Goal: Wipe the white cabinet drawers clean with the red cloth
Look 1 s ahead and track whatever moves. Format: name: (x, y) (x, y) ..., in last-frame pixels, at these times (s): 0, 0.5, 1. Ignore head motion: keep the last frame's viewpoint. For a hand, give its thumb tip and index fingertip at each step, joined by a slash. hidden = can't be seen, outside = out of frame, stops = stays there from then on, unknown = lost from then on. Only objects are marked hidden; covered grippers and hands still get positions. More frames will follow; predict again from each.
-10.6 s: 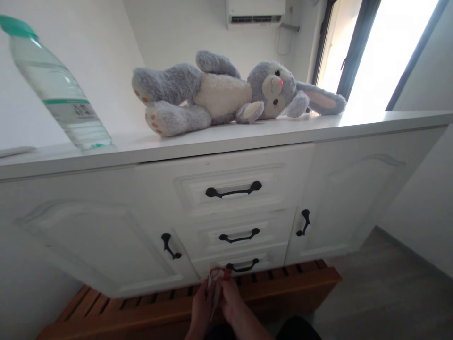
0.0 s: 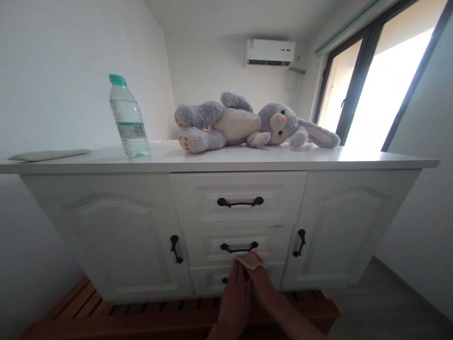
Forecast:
pinkish red cloth: (249, 260) (193, 237) (235, 240)
left hand: (244, 283)/(244, 263) (185, 265)/(185, 243) (232, 257)/(235, 243)
right hand: (242, 272)/(233, 260) (185, 250)/(178, 248) (230, 250)/(220, 242)

